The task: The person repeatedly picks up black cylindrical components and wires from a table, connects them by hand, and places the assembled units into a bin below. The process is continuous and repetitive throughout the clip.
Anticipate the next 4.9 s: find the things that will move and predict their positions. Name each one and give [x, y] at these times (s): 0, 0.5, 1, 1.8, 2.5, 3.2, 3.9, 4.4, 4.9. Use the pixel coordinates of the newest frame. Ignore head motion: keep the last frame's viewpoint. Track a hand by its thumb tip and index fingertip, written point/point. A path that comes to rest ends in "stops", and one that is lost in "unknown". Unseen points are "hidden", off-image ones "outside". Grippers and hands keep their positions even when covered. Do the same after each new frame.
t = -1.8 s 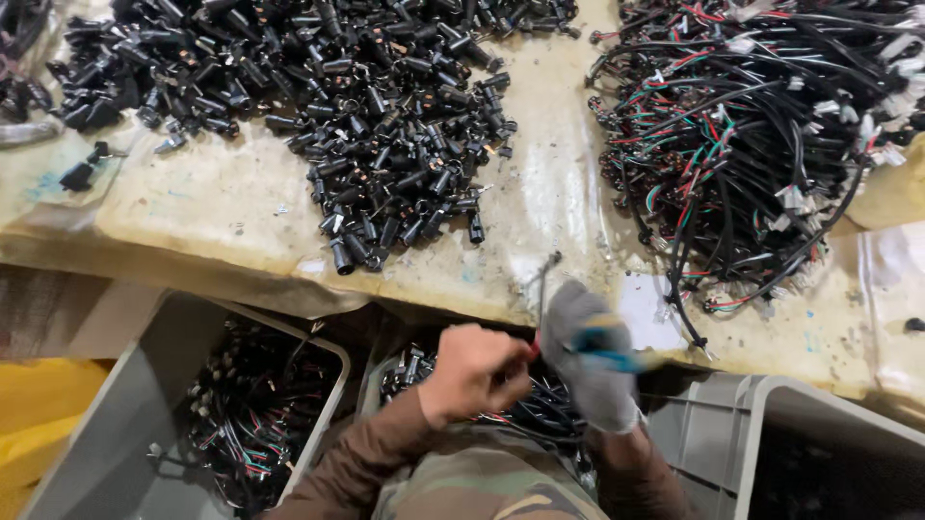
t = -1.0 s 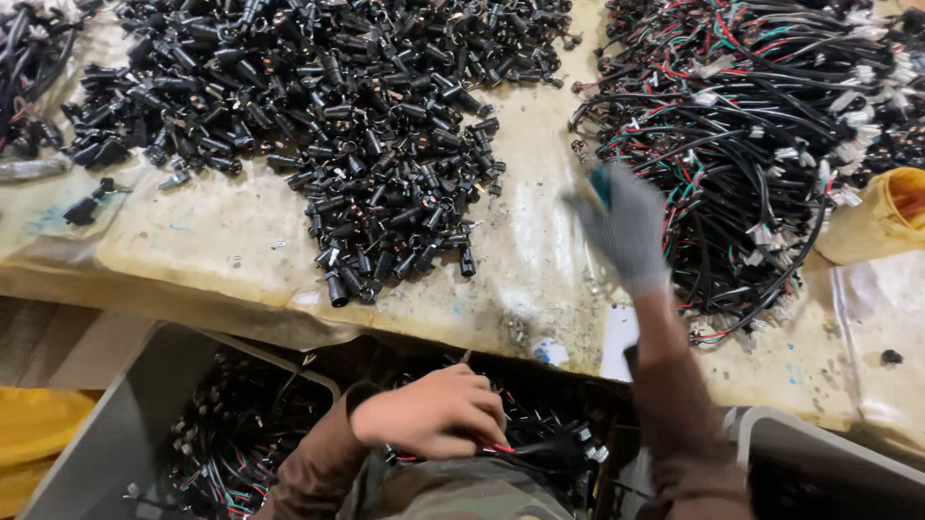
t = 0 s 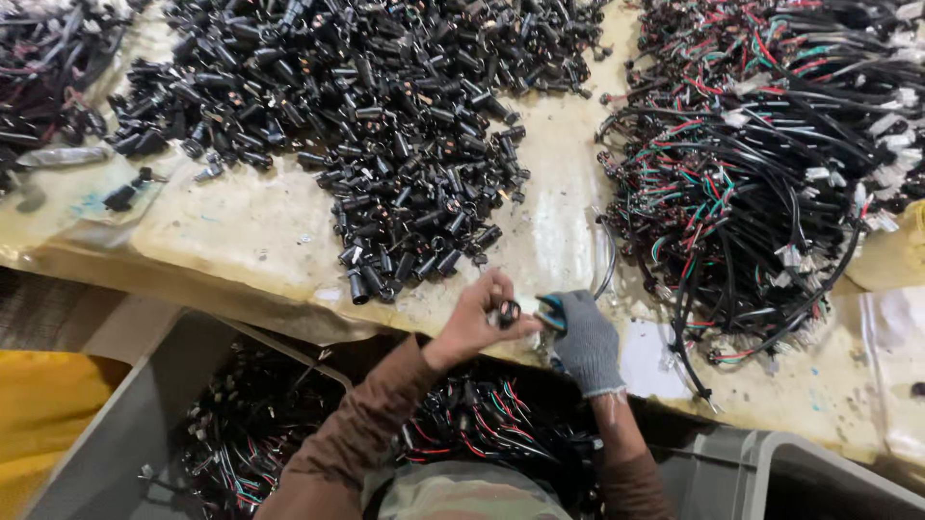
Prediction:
pliers with teal and yellow handles: [549, 313] [598, 356] [566, 359] [710, 194] [836, 174] [544, 311] [548, 382] [650, 388] [628, 351]
black cable with colored leads: [608, 267] [576, 297] [549, 309] [570, 474] hidden hidden hidden hidden hidden
black cylindrical socket: [506, 312] [527, 367] [525, 362] [498, 432] hidden hidden hidden hidden hidden
black cable with colored leads: hidden hidden hidden hidden hidden [586, 258] [544, 314] [552, 342] [542, 336]
black cylindrical socket: hidden hidden hidden hidden [475, 221] [501, 342] [508, 381] [534, 416] [529, 402]
left hand: [536, 331]/[513, 297] [545, 393]/[546, 374] [536, 384]/[543, 357] [491, 463]/[521, 449] [494, 252]/[497, 232] [514, 361]/[515, 335] [525, 403]/[531, 384] [551, 425]/[547, 409] [539, 422]/[539, 399]
right hand: [552, 326]/[553, 301] [561, 350]/[563, 348] [532, 357]/[553, 345] [685, 190]/[704, 201] [851, 137]/[825, 144] [550, 321]/[549, 290] [545, 388]/[539, 369] [657, 365]/[631, 383] [597, 352]/[588, 362]

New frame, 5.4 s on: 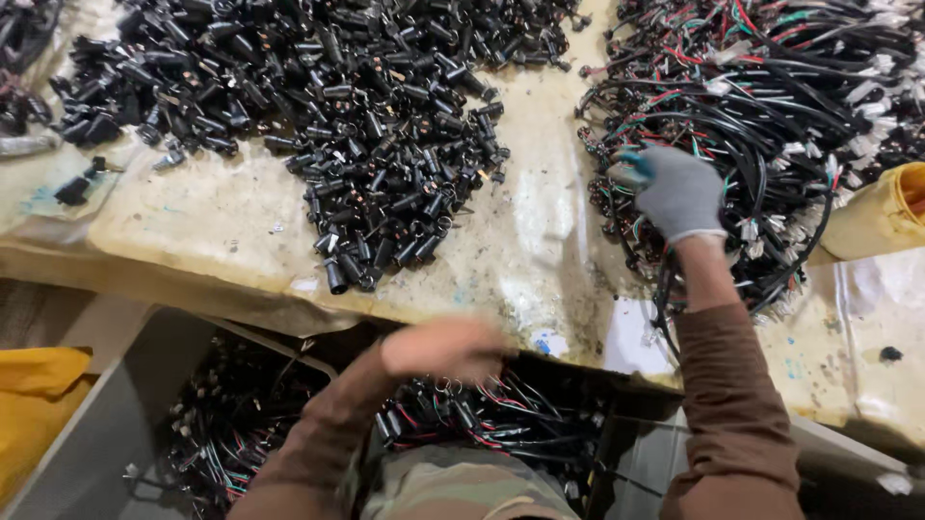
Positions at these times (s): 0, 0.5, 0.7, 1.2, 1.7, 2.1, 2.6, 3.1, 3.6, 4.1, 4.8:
pliers with teal and yellow handles: [630, 169] [566, 255] [535, 288] [546, 282] [554, 345] [516, 341] [590, 373] [561, 240] [533, 289] [519, 264] [532, 269]
black cable with colored leads: hidden [627, 251] [611, 253] [612, 250] [538, 314] [509, 286] [523, 314] [511, 405] hidden hidden hidden
black cylindrical socket: hidden [439, 162] [476, 187] [502, 306] [497, 339] [477, 349] [504, 406] hidden hidden hidden hidden
black cable with colored leads: hidden hidden [609, 224] [609, 224] [609, 224] [609, 224] [609, 224] [623, 225] [611, 265] [582, 236] [588, 237]
black cylindrical socket: hidden hidden hidden hidden hidden hidden hidden hidden [443, 239] [477, 313] [478, 311]
left hand: [490, 377]/[510, 350] [469, 200]/[460, 185] [494, 203]/[481, 188] [490, 290]/[509, 306] [517, 357]/[519, 339] [496, 369]/[497, 348] [533, 418]/[532, 397] [463, 430]/[490, 395] [437, 243]/[429, 227] [462, 288]/[491, 305] [488, 330]/[501, 314]
right hand: [638, 174]/[641, 156] [559, 278]/[552, 247] [526, 295]/[533, 276] [542, 287]/[553, 275] [528, 347]/[534, 326] [485, 338]/[506, 325] [624, 356]/[587, 376] [557, 237]/[563, 222] [519, 297]/[544, 302] [523, 276]/[520, 251] [525, 274]/[534, 263]

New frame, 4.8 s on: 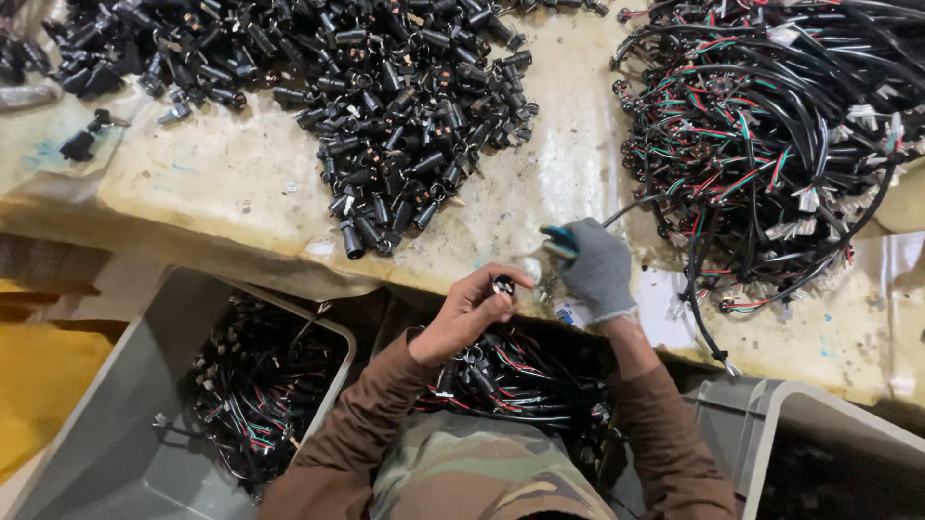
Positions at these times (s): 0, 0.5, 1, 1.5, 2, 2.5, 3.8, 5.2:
pliers with teal and yellow handles: [559, 243] [552, 343] [650, 368] [779, 111] [792, 116] [701, 276] [608, 292] [653, 176]
black cable with colored leads: [624, 211] [514, 283] [564, 306] [585, 437] hidden hidden hidden hidden
black cylindrical socket: [503, 287] [511, 354] [539, 405] [492, 413] hidden hidden hidden hidden
black cable with colored leads: hidden hidden hidden hidden hidden [704, 226] [617, 244] [552, 381]
black cylindrical socket: hidden hidden hidden hidden [414, 231] [450, 223] [508, 293] [490, 407]
left hand: [514, 308]/[527, 292] [523, 373]/[516, 354] [556, 420]/[564, 398] [498, 426]/[530, 405] [443, 255]/[432, 224] [461, 230]/[449, 213] [525, 311]/[533, 293] [485, 428]/[511, 409]
right hand: [551, 248]/[562, 237] [513, 371]/[520, 343] [652, 352]/[607, 381] [748, 104]/[785, 123] [779, 121]/[799, 126] [664, 236]/[652, 245] [566, 291]/[581, 282] [655, 187]/[666, 172]

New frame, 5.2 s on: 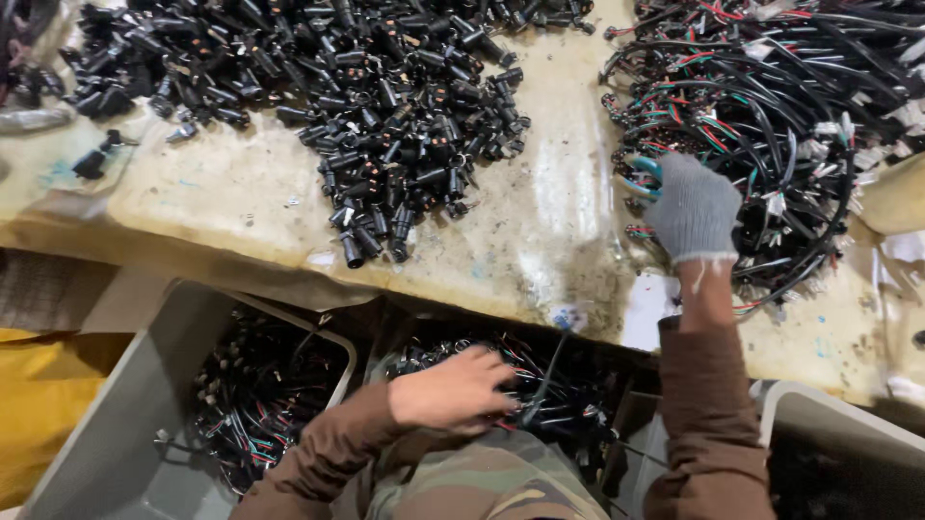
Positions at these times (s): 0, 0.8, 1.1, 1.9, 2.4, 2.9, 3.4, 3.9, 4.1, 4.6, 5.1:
pliers with teal and yellow handles: [640, 176] [526, 267] [557, 266] [641, 322] [639, 241] [739, 245] [520, 265] [530, 262] [551, 258] [540, 297] [531, 349]
black cable with colored leads: hidden [588, 227] [595, 228] [558, 286] [564, 373] [558, 380] stops
black cylindrical socket: hidden [453, 200] [503, 284] [543, 388] [451, 401] hidden hidden hidden hidden hidden hidden
black cable with colored leads: hidden hidden hidden [664, 267] [663, 272] [704, 238] [572, 227] [570, 211] [575, 209] [560, 246] [508, 261]
black cylindrical socket: hidden hidden hidden hidden hidden hidden [429, 146] [503, 275] [499, 284] [483, 284] [497, 360]
left hand: [483, 426]/[509, 407] [482, 200]/[470, 190] [517, 293]/[528, 281] [559, 401]/[553, 375] [477, 444]/[504, 436] [412, 223]/[435, 196] [449, 147]/[428, 143] [493, 261]/[513, 267] [496, 268]/[510, 278] [480, 266]/[491, 277] [513, 376]/[512, 356]
right hand: [643, 187]/[653, 172] [528, 280]/[528, 260] [539, 269]/[549, 253] [702, 338]/[630, 350] [604, 240]/[635, 232] [726, 199]/[714, 211] [520, 277]/[525, 253] [531, 267]/[537, 250] [536, 257]/[541, 244] [518, 305]/[527, 291] [516, 371]/[511, 341]

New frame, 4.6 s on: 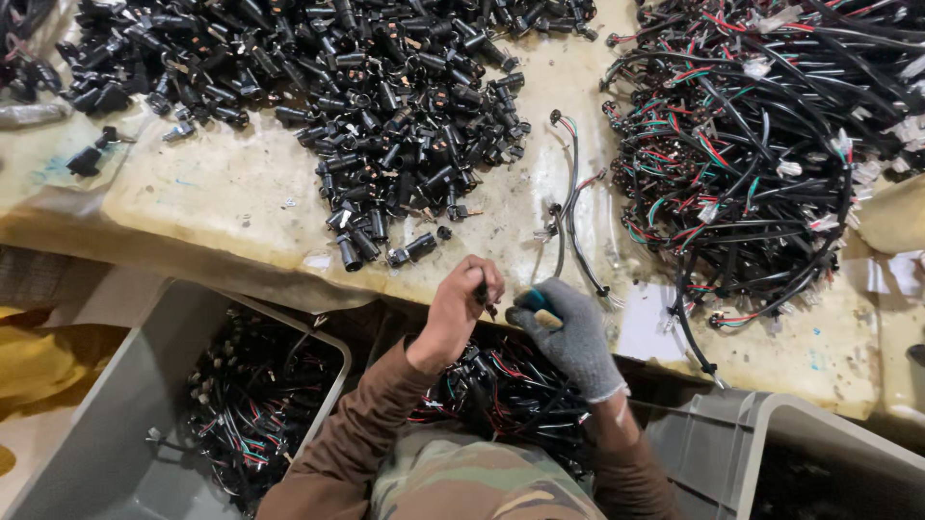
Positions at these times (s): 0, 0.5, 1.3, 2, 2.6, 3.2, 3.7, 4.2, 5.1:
pliers with teal and yellow handles: [538, 308] [528, 362] [628, 329] [602, 161] [799, 138] [537, 268] [538, 268] [537, 267] [595, 275]
black cable with colored leads: [559, 257] [507, 272] [529, 306] [512, 408] hidden hidden hidden hidden hidden
black cylindrical socket: [481, 293] [494, 370] [529, 396] [478, 408] hidden hidden hidden hidden hidden
black cable with colored leads: [572, 241] [572, 241] [572, 241] [572, 241] [689, 70] [579, 211] [581, 208] [579, 208] [580, 230]
black cylindrical socket: hidden hidden hidden hidden hidden [344, 252] [154, 134] [194, 140] [194, 140]
small black round insert: [444, 233] [444, 233] [444, 233] [444, 233] [439, 238] [135, 129] stops
left hand: [478, 275]/[490, 286] [509, 387]/[508, 366] [543, 406]/[536, 382] [461, 455]/[506, 426] [446, 243]/[445, 230] [342, 268]/[361, 247] [182, 138]/[170, 134] [423, 264]/[411, 247] [283, 198]/[291, 184]
right hand: [515, 315]/[525, 302] [512, 383]/[508, 354] [646, 323]/[606, 348] [586, 166]/[618, 181] [782, 113]/[753, 119] [545, 287]/[540, 252] [538, 284]/[541, 257] [540, 287]/[539, 258] [568, 274]/[578, 270]

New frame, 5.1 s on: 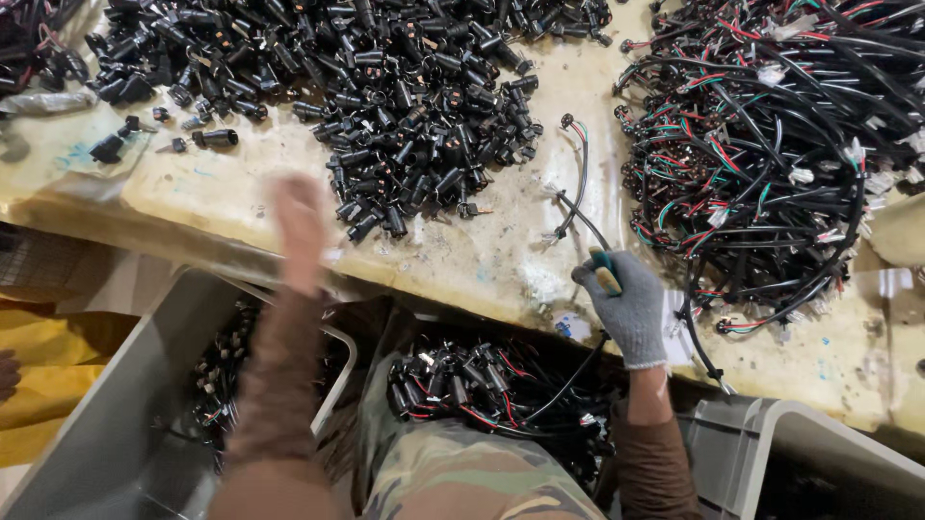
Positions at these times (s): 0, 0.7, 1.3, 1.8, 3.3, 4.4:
pliers with teal and yellow handles: [604, 272] [587, 273] [630, 285] [602, 301] [603, 301] [560, 243]
black cable with colored leads: [590, 228] [582, 228] [585, 241] [565, 245] [516, 309] hidden
black cable with colored leads: [584, 176] [584, 176] [584, 176] [584, 176] [584, 176] [615, 180]
black cylindrical socket: hidden [402, 207] [489, 270] [505, 299] [521, 372] hidden
left hand: [298, 189]/[307, 176] [416, 217]/[408, 197] [495, 283]/[503, 279] [520, 315]/[529, 298] [531, 396]/[525, 376] [460, 192]/[443, 166]
right hand: [578, 270]/[588, 266] [557, 270]/[572, 263] [589, 280]/[601, 277] [559, 292]/[572, 289] [585, 300]/[588, 309] [544, 241]/[562, 236]

